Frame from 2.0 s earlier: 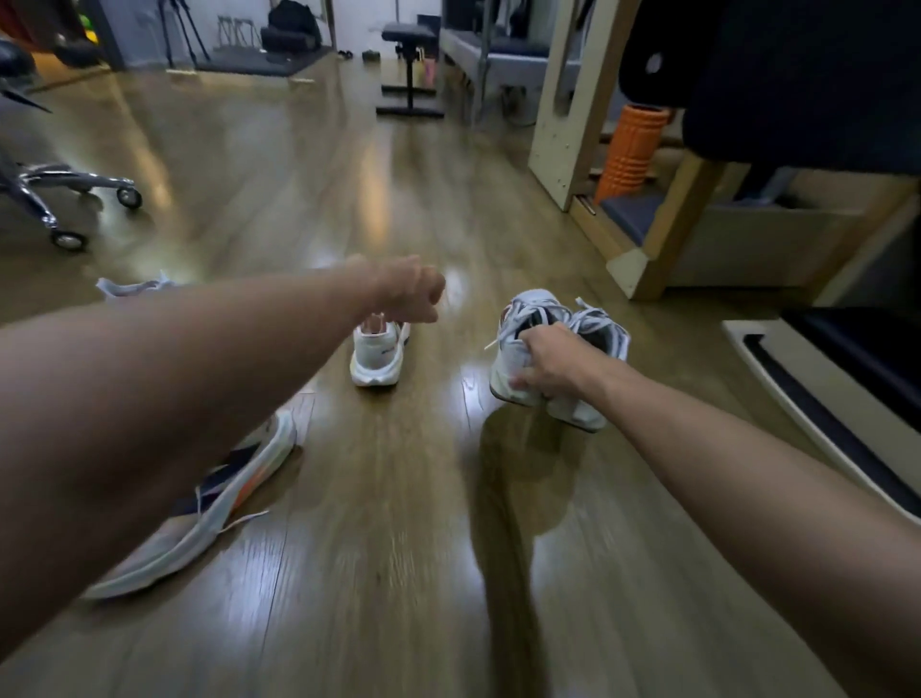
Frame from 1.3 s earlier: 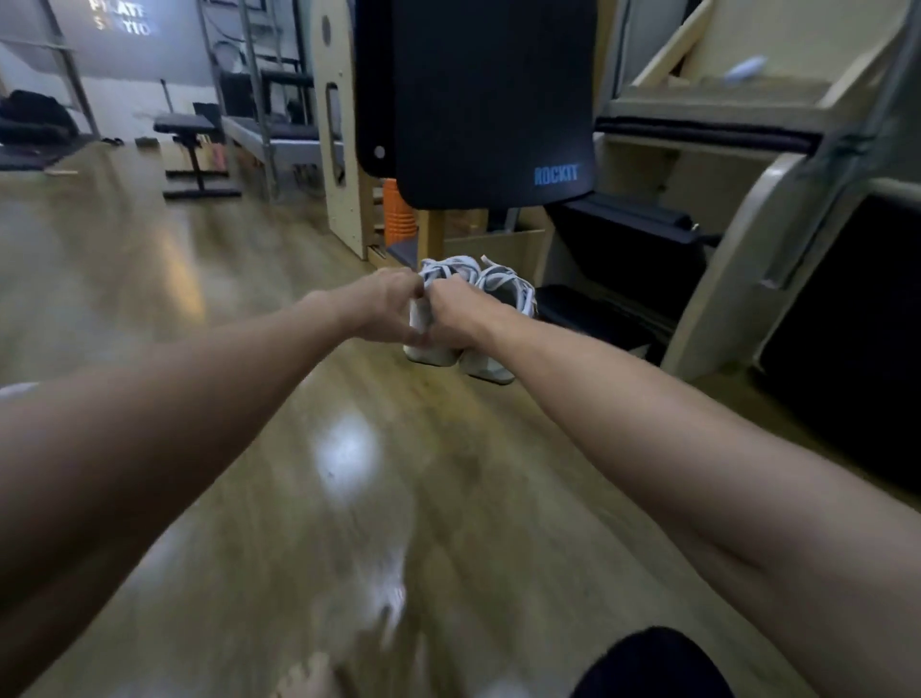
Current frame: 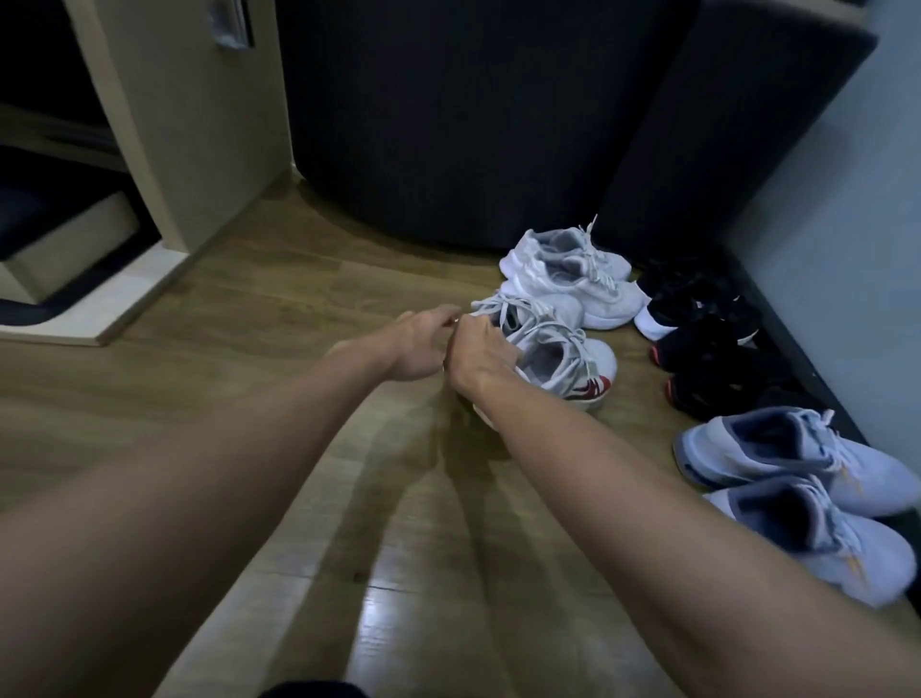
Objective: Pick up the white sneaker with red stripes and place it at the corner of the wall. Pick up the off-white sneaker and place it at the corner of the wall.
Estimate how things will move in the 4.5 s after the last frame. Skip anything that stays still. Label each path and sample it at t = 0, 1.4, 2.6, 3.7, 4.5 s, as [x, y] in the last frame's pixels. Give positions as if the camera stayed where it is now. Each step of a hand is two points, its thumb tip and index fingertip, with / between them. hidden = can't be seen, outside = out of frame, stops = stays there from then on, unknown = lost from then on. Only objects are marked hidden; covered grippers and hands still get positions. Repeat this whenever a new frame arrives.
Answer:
white sneaker with red stripes (left shoe): [524, 314] [593, 328] [587, 315] hidden hidden
white sneaker with red stripes (right shoe): [557, 371] [612, 380] [598, 361] hidden hidden
left hand: [446, 351]/[459, 306] [561, 361]/[546, 328] [531, 313]/[534, 285] unknown
right hand: [470, 347]/[459, 333] [575, 420]/[599, 403] [534, 370]/[549, 361] unknown

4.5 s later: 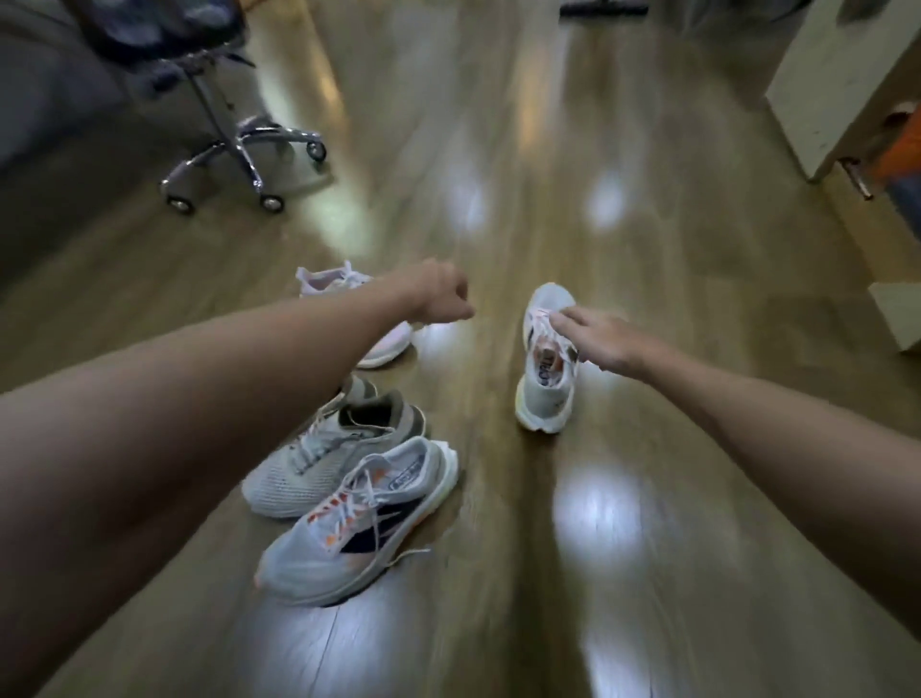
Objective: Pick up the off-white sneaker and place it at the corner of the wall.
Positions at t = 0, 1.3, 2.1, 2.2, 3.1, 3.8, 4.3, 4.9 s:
off-white knit sneaker (left shoe): [328, 455] [345, 443] [137, 544] [123, 551] outside hidden hidden hidden
off-white knit sneaker (right shoe): [354, 390] [266, 418] [189, 470] [189, 472] outside hidden hidden hidden
left hand: [471, 308]/[460, 308] [328, 410]/[326, 398] [151, 492]/[172, 478] [135, 508]/[155, 481] outside unknown
right hand: [551, 312]/[552, 325] [361, 362]/[375, 360] [208, 482]/[218, 480] [188, 488]/[206, 474] outside unknown

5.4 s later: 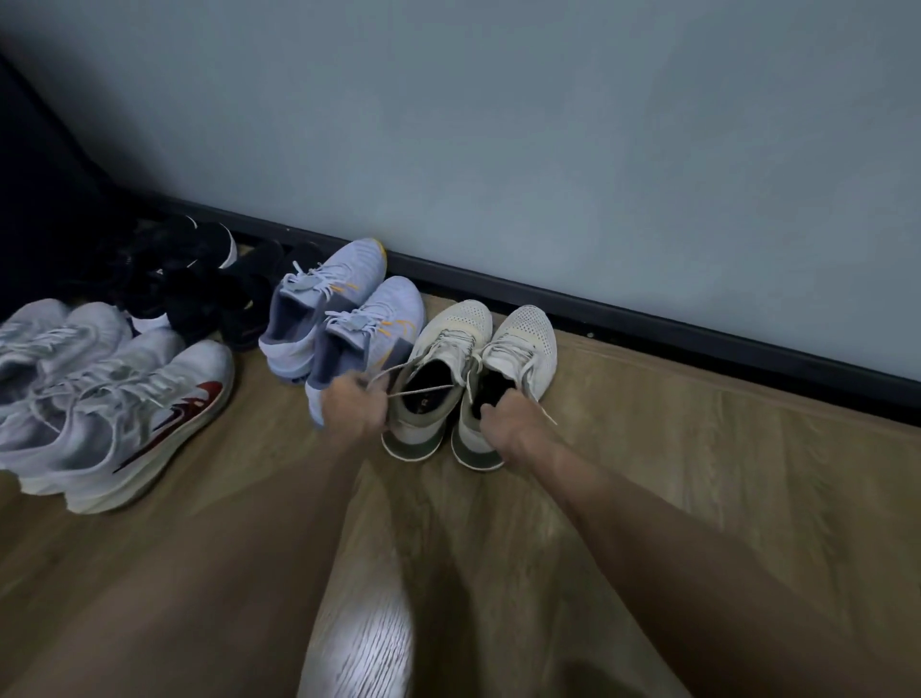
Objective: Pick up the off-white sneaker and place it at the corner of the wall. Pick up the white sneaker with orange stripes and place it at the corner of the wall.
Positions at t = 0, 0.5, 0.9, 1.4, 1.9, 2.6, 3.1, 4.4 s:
off-white knit sneaker (left shoe): [436, 377] [437, 376] [435, 373] [446, 348] [441, 351] [441, 351] [441, 351] hidden
off-white knit sneaker (right shoe): [507, 381] [509, 383] [508, 386] [520, 369] [518, 358] [509, 373] [515, 372] hidden
lavender sneaker with orange accents: [366, 345] [366, 345] [366, 345] [366, 345] [372, 345] [394, 304] [391, 310] hidden
left hand: [381, 378]/[368, 382] [385, 398]/[371, 392] [431, 402]/[428, 412] [400, 372]/[407, 383] [332, 375]/[328, 386] [345, 348]/[331, 355] [373, 341]/[364, 368] outside
right hand: [488, 407]/[500, 410] [485, 411]/[499, 395] [457, 436]/[464, 428] [521, 433]/[499, 420] [444, 419]/[437, 382] [464, 327]/[462, 340] [514, 385]/[535, 344] outside

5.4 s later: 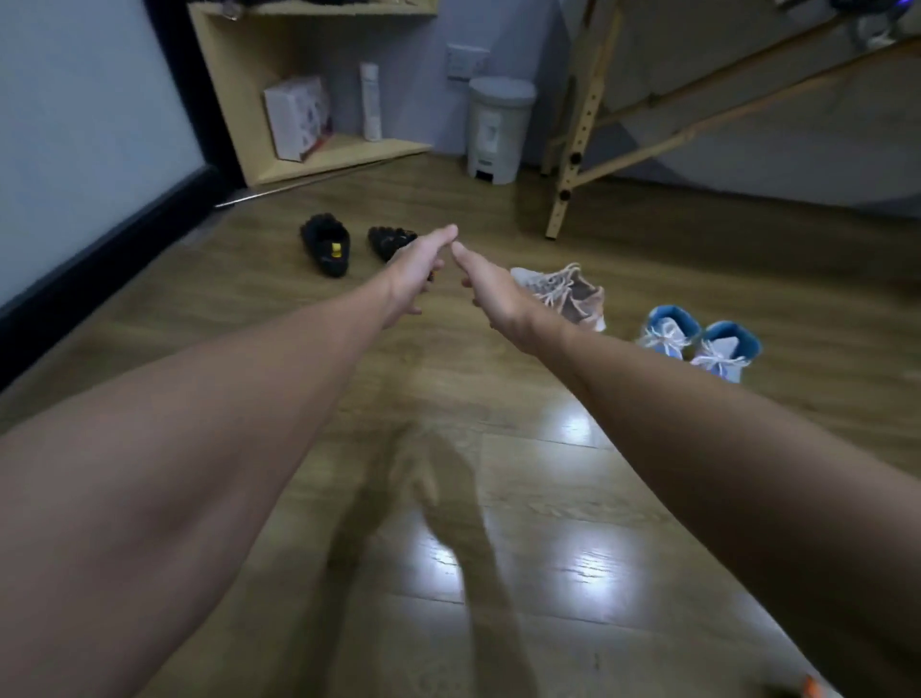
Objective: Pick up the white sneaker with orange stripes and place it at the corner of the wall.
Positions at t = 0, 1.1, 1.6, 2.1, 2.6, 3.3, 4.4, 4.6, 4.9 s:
white sneaker with orange stripes (left shoe): [815, 688] [815, 688] [815, 688] outside outside outside outside outside outside
left hand: [455, 225]/[450, 240] outside outside outside outside outside outside/[910, 683] outside outside
right hand: [453, 240]/[444, 249] outside outside outside outside outside outside outside outside

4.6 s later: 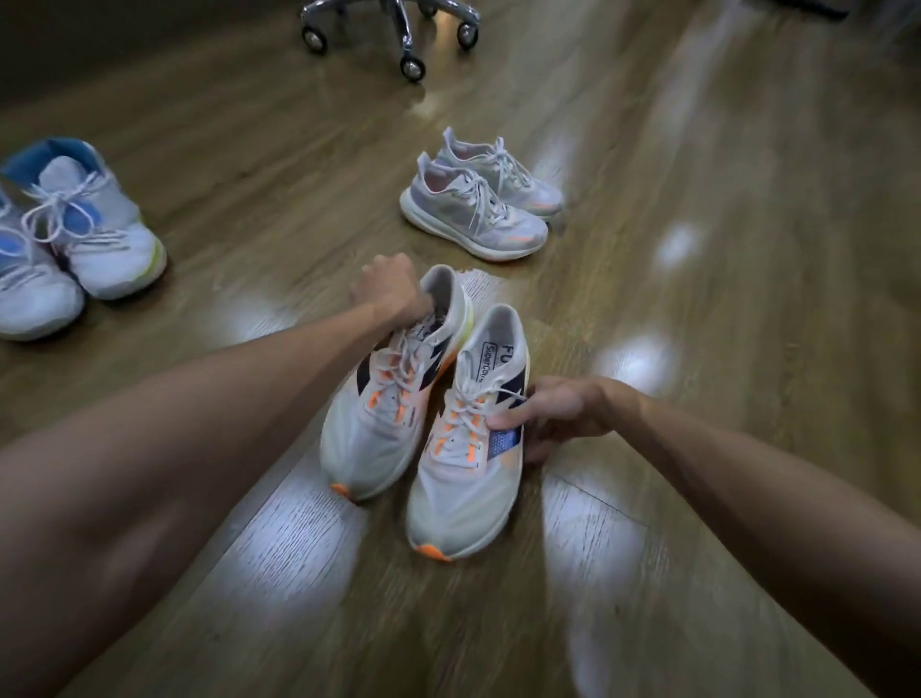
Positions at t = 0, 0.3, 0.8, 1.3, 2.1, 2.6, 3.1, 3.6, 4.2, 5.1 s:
white sneaker with orange stripes (left shoe): [472, 432] [471, 431] [459, 432] [276, 451] outside outside hidden hidden hidden hidden
white sneaker with orange stripes (right shoe): [396, 384] [395, 396] [396, 381] [136, 384] outside outside hidden hidden hidden hidden
left hand: [429, 300]/[404, 299] [478, 315]/[417, 299] [459, 334]/[442, 315] [260, 351]/[262, 332] outside outside unknown
right hand: [492, 433]/[495, 435] [505, 352]/[522, 358] [465, 326]/[450, 307] [271, 370]/[262, 331] [5, 520]/outside outside unknown

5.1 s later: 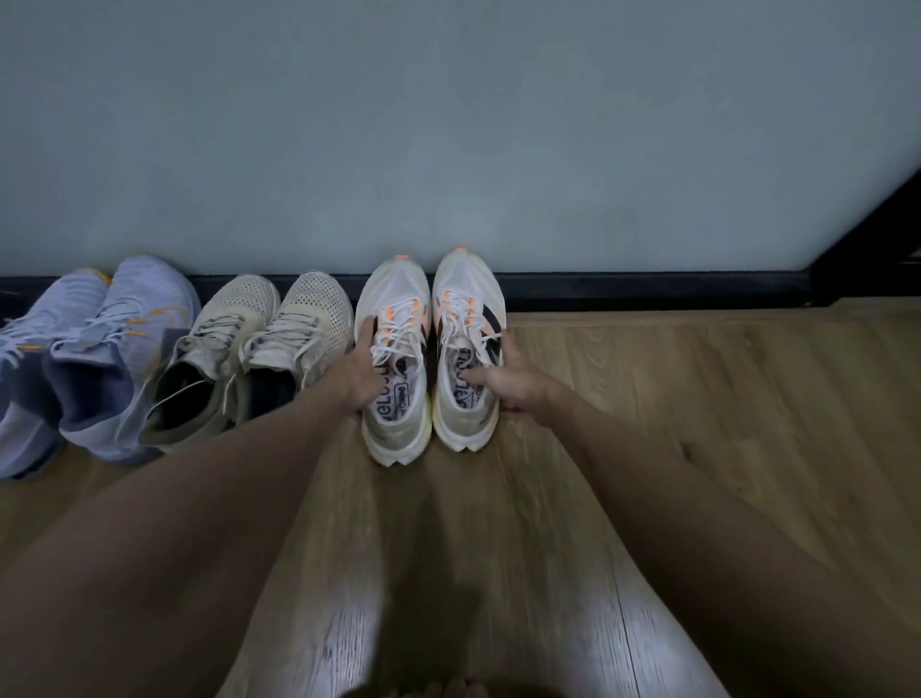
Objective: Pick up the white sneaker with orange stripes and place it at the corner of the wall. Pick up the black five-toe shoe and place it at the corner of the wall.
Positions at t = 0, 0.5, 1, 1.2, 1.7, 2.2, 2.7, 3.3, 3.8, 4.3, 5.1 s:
white sneaker with orange stripes (left shoe): [394, 360] [429, 312] [429, 312] [429, 312] hidden hidden hidden hidden hidden hidden hidden
white sneaker with orange stripes (right shoe): [466, 350] [496, 332] [496, 332] [496, 332] hidden hidden hidden hidden hidden hidden hidden
left hand: [374, 375]/[369, 311] [450, 299]/[428, 254] [706, 320]/[665, 330] [907, 388]/[840, 383] unknown
right hand: [460, 374]/[490, 333] [510, 311]/[532, 314] [766, 371]/[724, 399] outside/[896, 436] unknown

